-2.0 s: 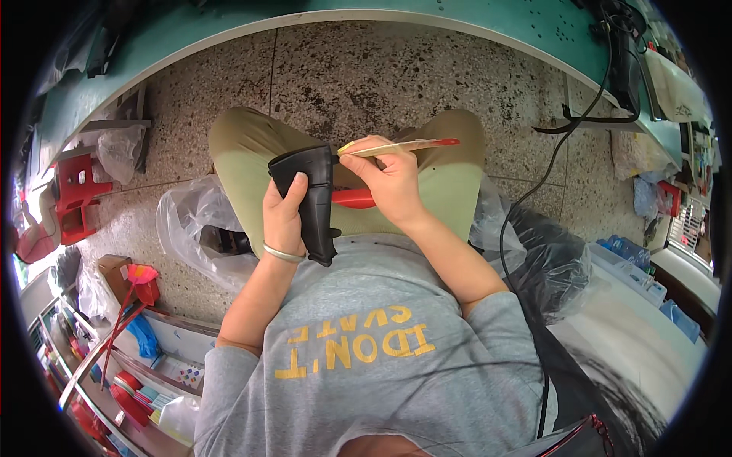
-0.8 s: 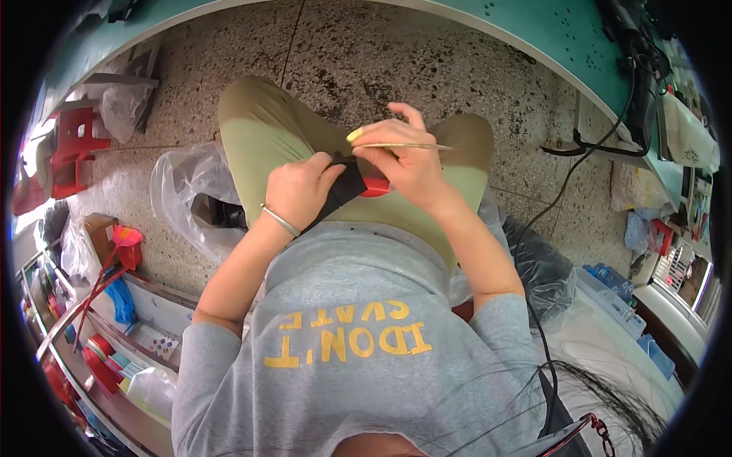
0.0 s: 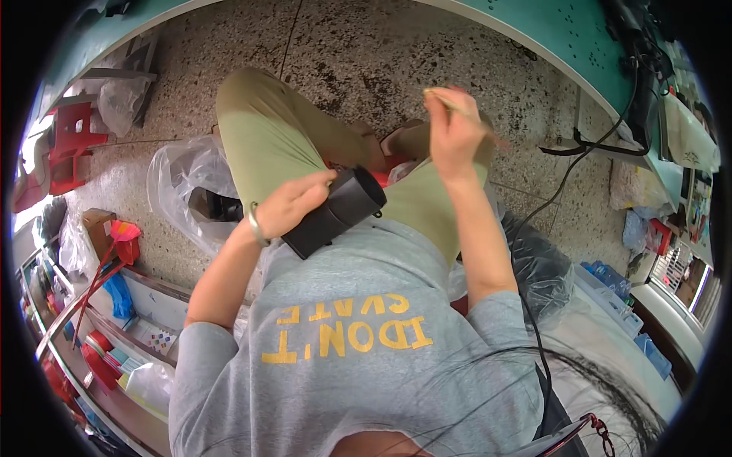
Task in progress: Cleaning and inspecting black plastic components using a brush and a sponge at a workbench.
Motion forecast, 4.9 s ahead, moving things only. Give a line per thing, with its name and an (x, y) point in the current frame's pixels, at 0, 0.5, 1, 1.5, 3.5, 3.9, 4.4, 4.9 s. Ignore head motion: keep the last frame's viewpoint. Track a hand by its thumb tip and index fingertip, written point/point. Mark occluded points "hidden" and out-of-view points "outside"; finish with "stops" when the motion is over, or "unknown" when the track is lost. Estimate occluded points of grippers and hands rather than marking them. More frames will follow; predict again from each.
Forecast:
thin scraping tool with red end: (467, 117) (398, 155) (434, 119) (387, 151) (555, 84) outside (462, 122) (425, 149)
black plastic tubular housing: (334, 213) (305, 153) (315, 145) (336, 181) (225, 208) (229, 208) hidden hidden
black plastic tubular housing: hidden hidden hidden hidden outside outside (333, 163) (323, 178)
left hand: (328, 207)/(332, 173) (325, 180)/(314, 147) (330, 172)/(323, 138) (336, 174)/(309, 136) (221, 214)/(226, 206) (212, 173)/(208, 167) (328, 146)/(340, 130) (325, 153)/(327, 140)
right hand: (431, 96)/(434, 92) (353, 169)/(350, 162) (402, 118)/(401, 119) (341, 155)/(340, 148) (491, 45)/(491, 42) outside (395, 126)/(395, 123) (369, 141)/(372, 132)

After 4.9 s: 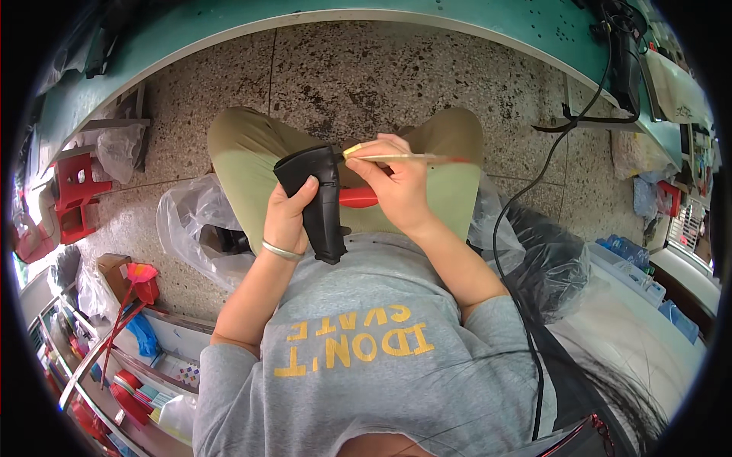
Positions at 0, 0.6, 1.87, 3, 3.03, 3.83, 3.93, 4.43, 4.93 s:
thin scraping tool with red end: (409, 159) (382, 139) (407, 128) (427, 122) (436, 120) (367, 139) (366, 139) (552, 90) outside
black plastic tubular housing: (318, 202) (320, 197) (346, 211) (299, 173) (305, 175) (336, 202) (337, 202) (222, 250) (232, 239)
left hand: (315, 178)/(315, 165) (314, 176)/(319, 168) (342, 197)/(333, 189) (322, 205)/(310, 168) (322, 207)/(310, 167) (327, 198)/(299, 166) (328, 198)/(298, 167) (204, 254)/(206, 217) (212, 224)/(209, 221)
right hand: (354, 161)/(355, 151) (346, 145)/(347, 142) (383, 125)/(385, 124) (381, 130)/(384, 129) (393, 121)/(395, 121) (327, 174)/(324, 171) (326, 175)/(324, 172) (497, 71)/(497, 64) outside

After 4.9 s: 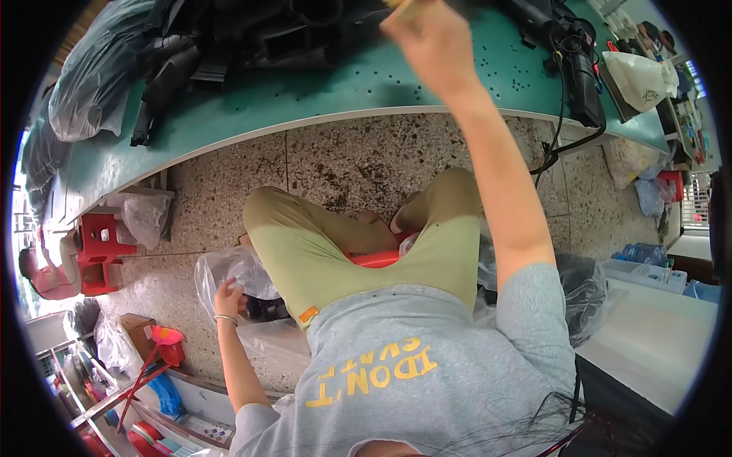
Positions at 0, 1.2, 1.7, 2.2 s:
thin scraping tool with red end: (406, 7) (403, 224) (409, 210) (424, 184)
black plastic tubular housing: (364, 25) (345, 268) (350, 266) (332, 265)
left hand: (244, 293)/(240, 290) (338, 248)/(341, 241) (343, 246)/(345, 239) (316, 233)/(331, 235)
right hand: (386, 26)/(390, 11) (368, 230)/(367, 224) (369, 226)/(365, 221) (401, 178)/(404, 177)

